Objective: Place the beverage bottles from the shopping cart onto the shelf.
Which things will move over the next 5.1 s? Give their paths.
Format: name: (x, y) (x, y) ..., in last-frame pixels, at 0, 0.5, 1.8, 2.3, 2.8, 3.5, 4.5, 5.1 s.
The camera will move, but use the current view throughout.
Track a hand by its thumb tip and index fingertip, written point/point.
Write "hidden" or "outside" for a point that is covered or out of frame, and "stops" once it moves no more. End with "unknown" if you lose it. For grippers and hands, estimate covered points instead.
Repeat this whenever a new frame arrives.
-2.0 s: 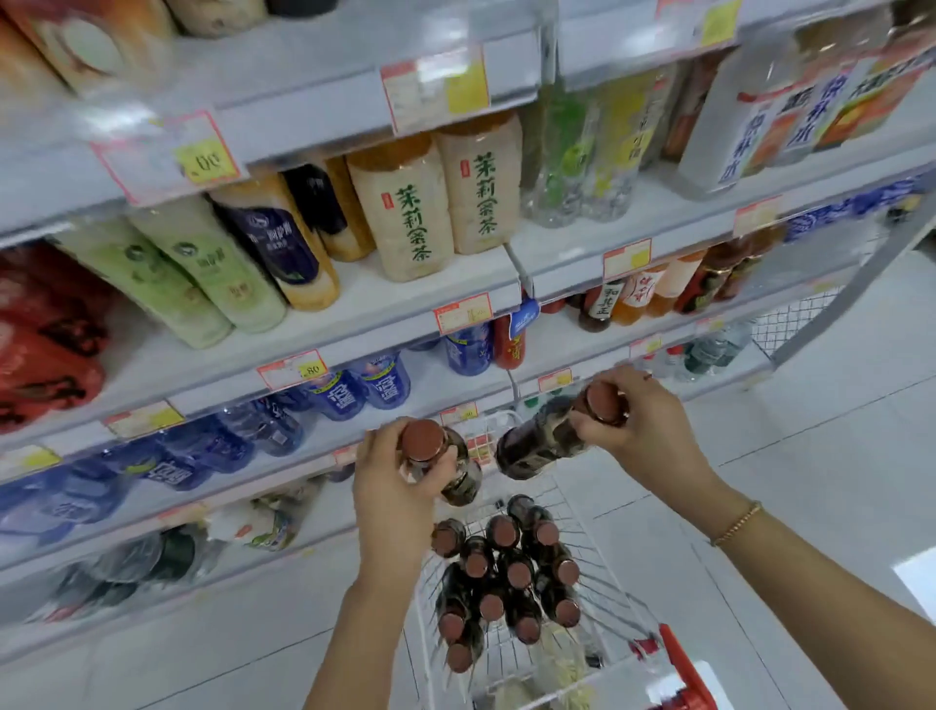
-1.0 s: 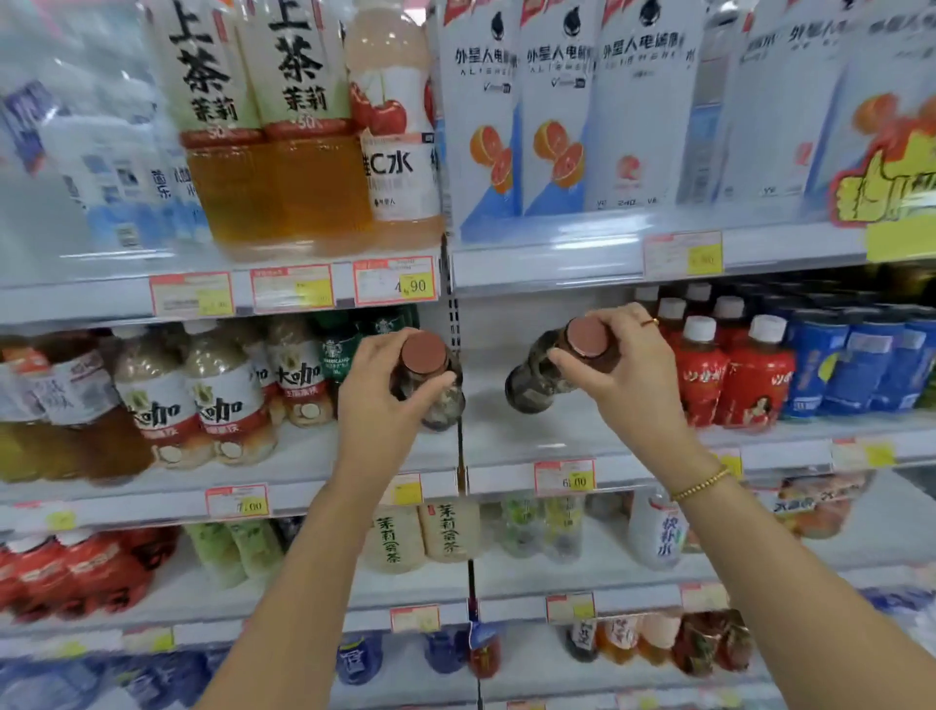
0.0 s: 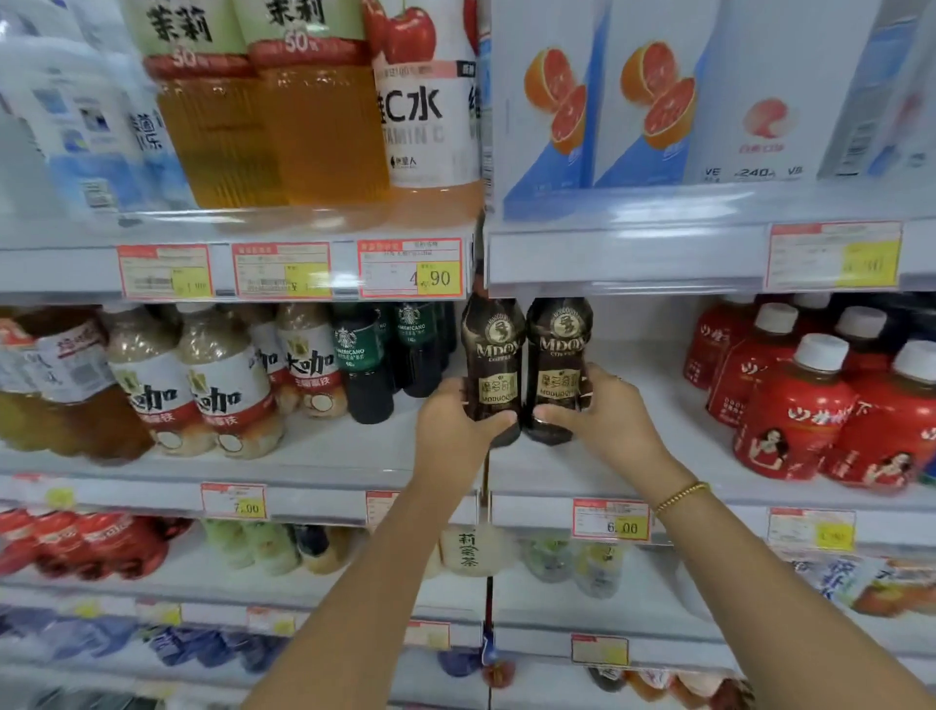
dark coffee bottle with brown cap: (494, 363) (477, 338) (510, 312) (515, 313) stops
dark coffee bottle with brown cap: (557, 363) (519, 331) (553, 312) (558, 313) (559, 323) stops
dark coffee bottle with brown cap: hidden hidden hidden hidden hidden outside outside (529, 401)
dark coffee bottle with brown cap: hidden hidden hidden hidden hidden outside outside (729, 422)
left hand: (511, 412)/(483, 387) (514, 369)/(480, 361) (532, 325)/(493, 321) (532, 346)/(512, 341) (378, 574)/(365, 623) outside outside/(331, 683) (564, 387)/(543, 347)
right hand: (536, 410)/(559, 374) (502, 353)/(527, 336) (538, 325)/(563, 314) (546, 334)/(575, 322) (448, 582)/(461, 586) outside outside/(495, 694) (722, 379)/(768, 349)

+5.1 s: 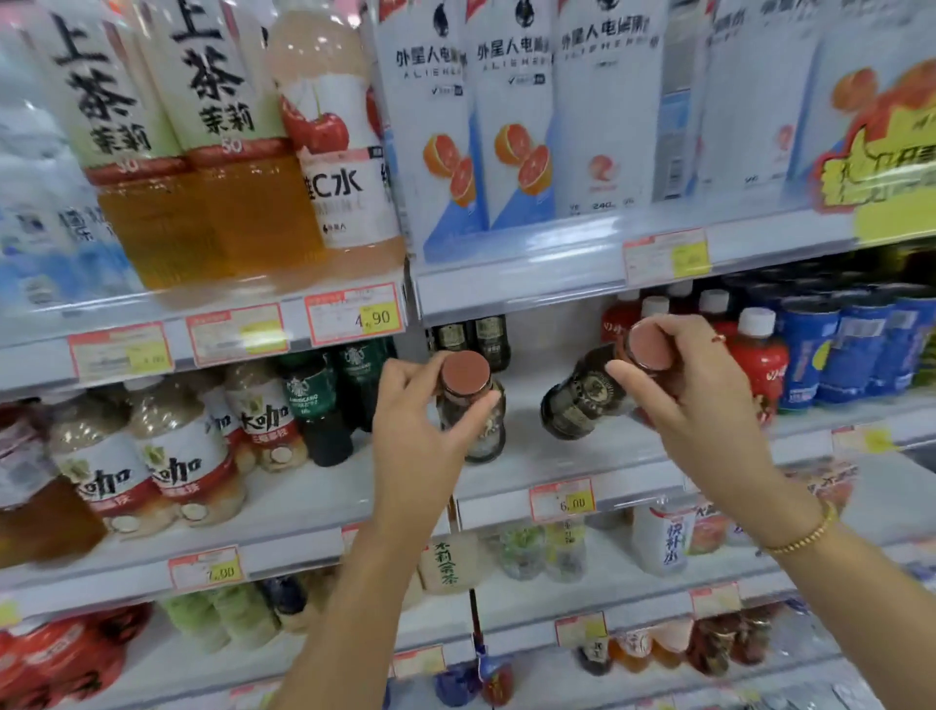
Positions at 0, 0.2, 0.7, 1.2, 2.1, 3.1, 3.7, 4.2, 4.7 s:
dark coffee bottle with brown cap: (471, 405) (488, 400) (498, 393) (465, 374) (455, 365) (456, 347) hidden hidden hidden
dark coffee bottle with brown cap: (600, 384) (601, 367) (555, 372) (533, 345) (520, 331) stops
left hand: (496, 389)/(474, 360) (489, 347)/(472, 335) (524, 412)/(493, 372) (477, 391)/(456, 372) (469, 383)/(442, 371) (464, 370)/(439, 377) outside outside outside
right hand: (606, 360)/(635, 333) (580, 335)/(598, 299) (528, 402)/(552, 365) (531, 366)/(544, 347) (506, 383)/(514, 379) (508, 400)/(514, 395) outside outside outside

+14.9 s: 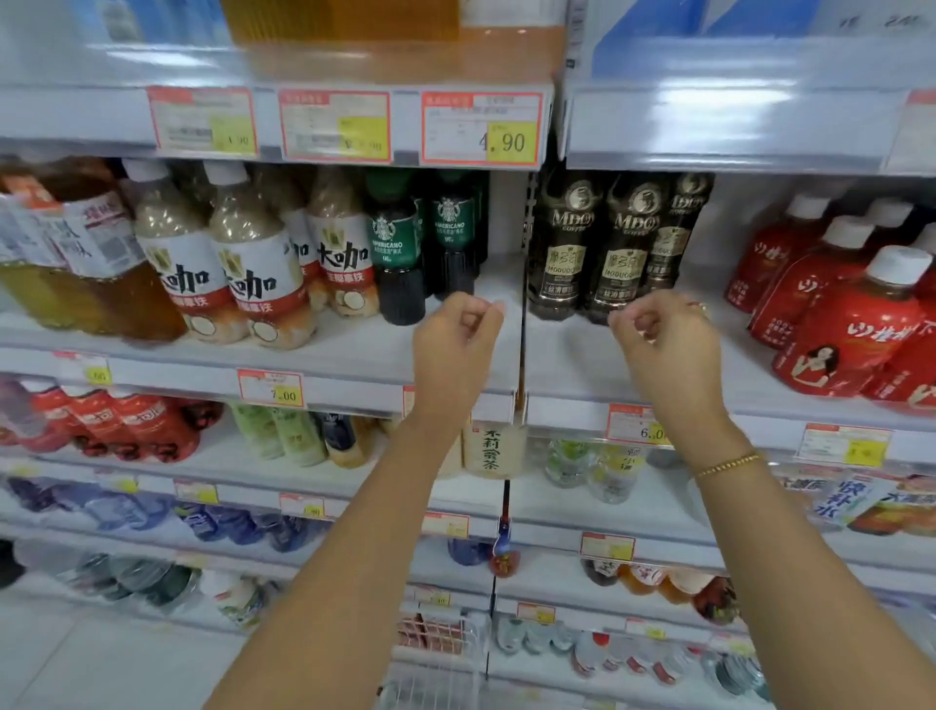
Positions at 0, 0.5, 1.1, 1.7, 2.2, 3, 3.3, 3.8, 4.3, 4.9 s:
dark coffee bottle with brown cap: hidden outside outside outside (442, 406) (617, 285) (595, 285) (579, 288) (566, 275) (567, 279)
dark coffee bottle with brown cap: hidden outside outside (417, 695) (788, 460) (741, 285) (689, 281) (690, 265) (687, 258) (699, 255)
left hand: (498, 303)/(494, 320) outside outside outside/(339, 700) (450, 432)/(431, 336) (637, 241)/(638, 207) (627, 310)/(594, 268) (584, 342)/(575, 302) (569, 326)/(549, 288) (580, 334)/(549, 294)
right hand: (614, 315)/(618, 317) outside outside outside/(436, 684) (786, 478)/(820, 395) (721, 214)/(751, 181) (631, 319)/(677, 282) (653, 318)/(700, 290) (647, 305)/(692, 282) (648, 330)/(668, 307)

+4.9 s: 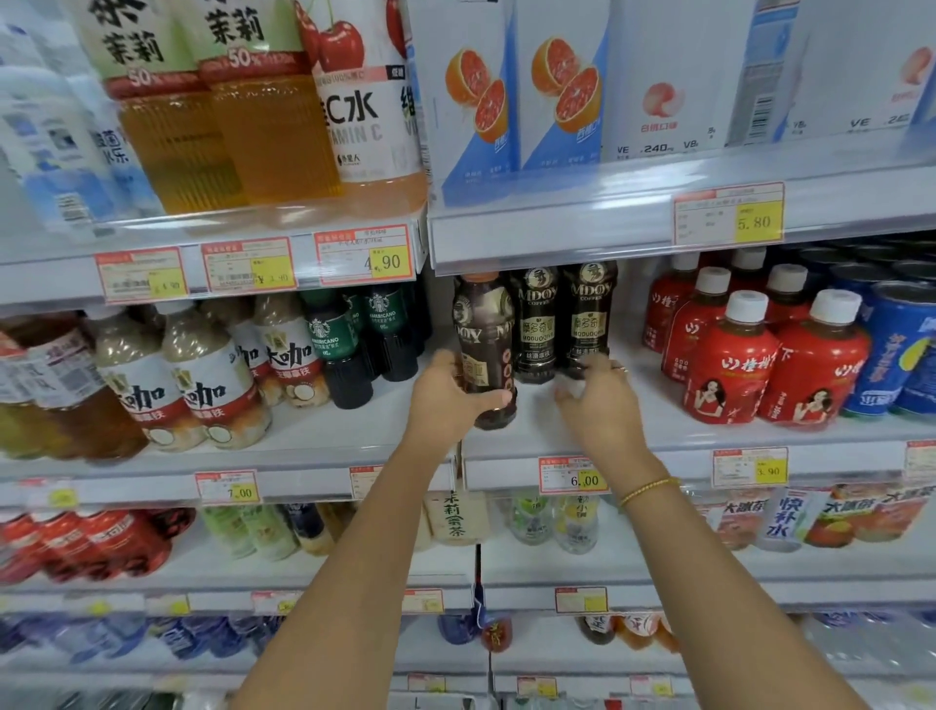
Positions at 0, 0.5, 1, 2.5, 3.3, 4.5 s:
dark coffee bottle with brown cap: hidden hidden hidden outside (429, 446) (542, 353)
dark coffee bottle with brown cap: hidden hidden hidden outside (706, 508) (608, 349)
left hand: (503, 398)/(473, 366) (520, 373)/(461, 359) (514, 374)/(454, 362) outside (422, 471)/(384, 426) (565, 396)/(542, 371)
right hand: (562, 386)/(579, 363) (536, 404)/(539, 411) (536, 411)/(530, 413) outside (697, 567)/(729, 483) (571, 370)/(622, 323)

